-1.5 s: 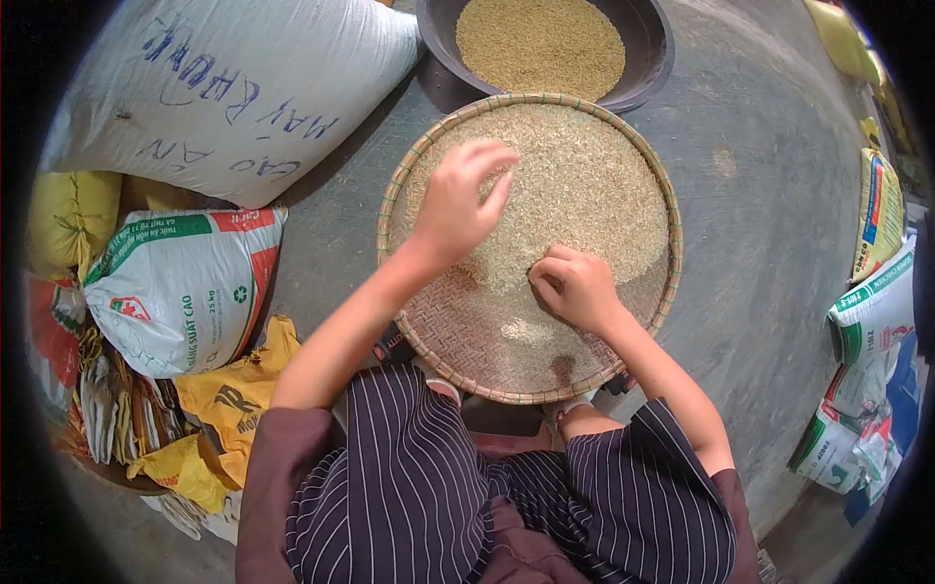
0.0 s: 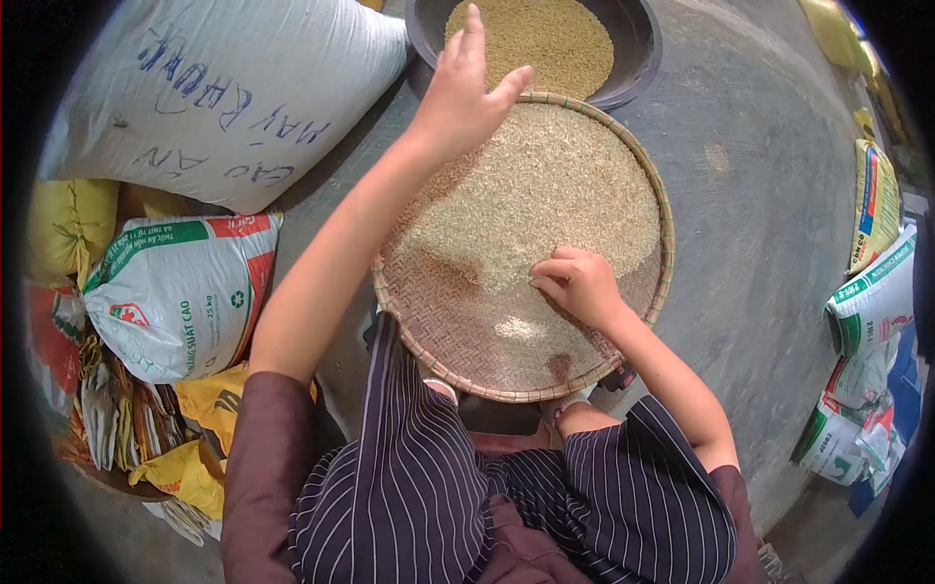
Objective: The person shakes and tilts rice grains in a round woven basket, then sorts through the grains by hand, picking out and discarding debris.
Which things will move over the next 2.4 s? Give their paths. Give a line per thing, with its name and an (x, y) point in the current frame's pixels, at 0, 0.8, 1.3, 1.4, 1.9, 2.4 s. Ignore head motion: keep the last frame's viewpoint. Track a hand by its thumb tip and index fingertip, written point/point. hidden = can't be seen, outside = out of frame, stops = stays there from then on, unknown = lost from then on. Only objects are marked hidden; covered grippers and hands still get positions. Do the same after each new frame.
left hand: (521, 78)/(476, 12) (480, 282)/(477, 272) (475, 272)/(472, 267) (472, 260)/(468, 258) (503, 185)/(502, 151) (464, 295)/(463, 280)
right hand: (539, 283)/(540, 274) (583, 98)/(590, 61) (574, 230)/(572, 208) (571, 247)/(569, 230) (493, 298)/(495, 280) (492, 291)/(496, 284)

